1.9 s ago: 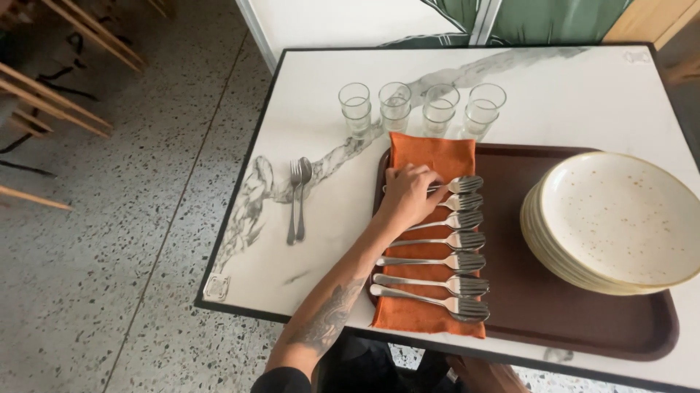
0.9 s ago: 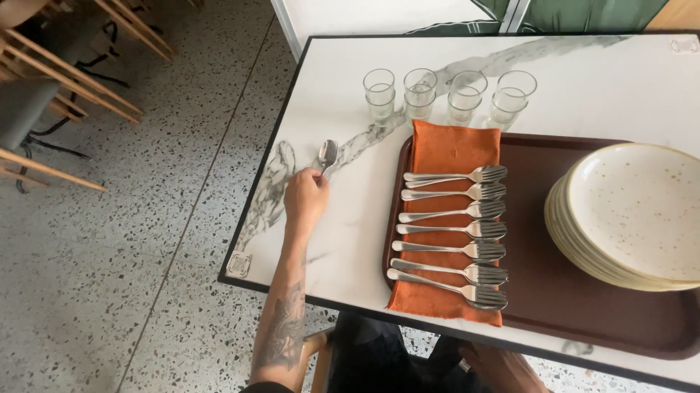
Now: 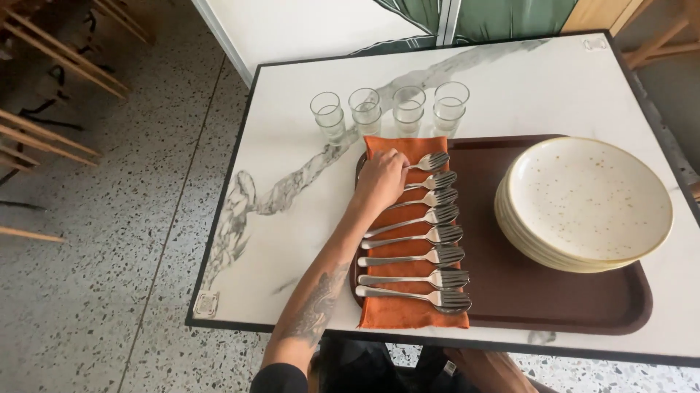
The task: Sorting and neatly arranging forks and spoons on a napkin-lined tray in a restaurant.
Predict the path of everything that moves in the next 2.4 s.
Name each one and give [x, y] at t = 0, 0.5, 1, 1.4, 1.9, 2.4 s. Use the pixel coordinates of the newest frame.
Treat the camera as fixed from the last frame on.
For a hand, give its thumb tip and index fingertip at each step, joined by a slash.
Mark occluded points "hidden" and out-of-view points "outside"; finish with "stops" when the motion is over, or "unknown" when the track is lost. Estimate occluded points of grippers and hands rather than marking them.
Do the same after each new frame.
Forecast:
left hand: [405, 167]/[403, 168] [414, 170]/[412, 168] [382, 190]/[377, 169] [354, 271]/[351, 253] [356, 273]/[353, 253] [361, 284]/[357, 263]
right hand: [443, 340]/[438, 316] [445, 344]/[448, 310] [443, 342]/[442, 321] [436, 376]/[428, 359] [588, 322]/[560, 339] [596, 317]/[574, 340]

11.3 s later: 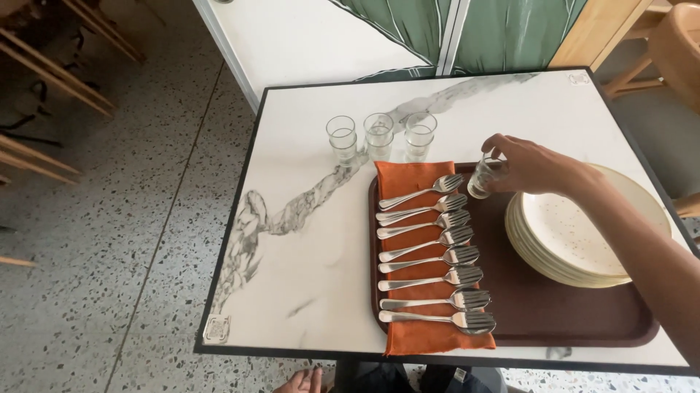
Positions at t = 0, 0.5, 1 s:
left hand: [322, 372]/[316, 371] [322, 378]/[324, 369] [360, 305]/[351, 280]
right hand: [489, 187]/[486, 154] [498, 188]/[504, 129] [659, 314]/[691, 308]

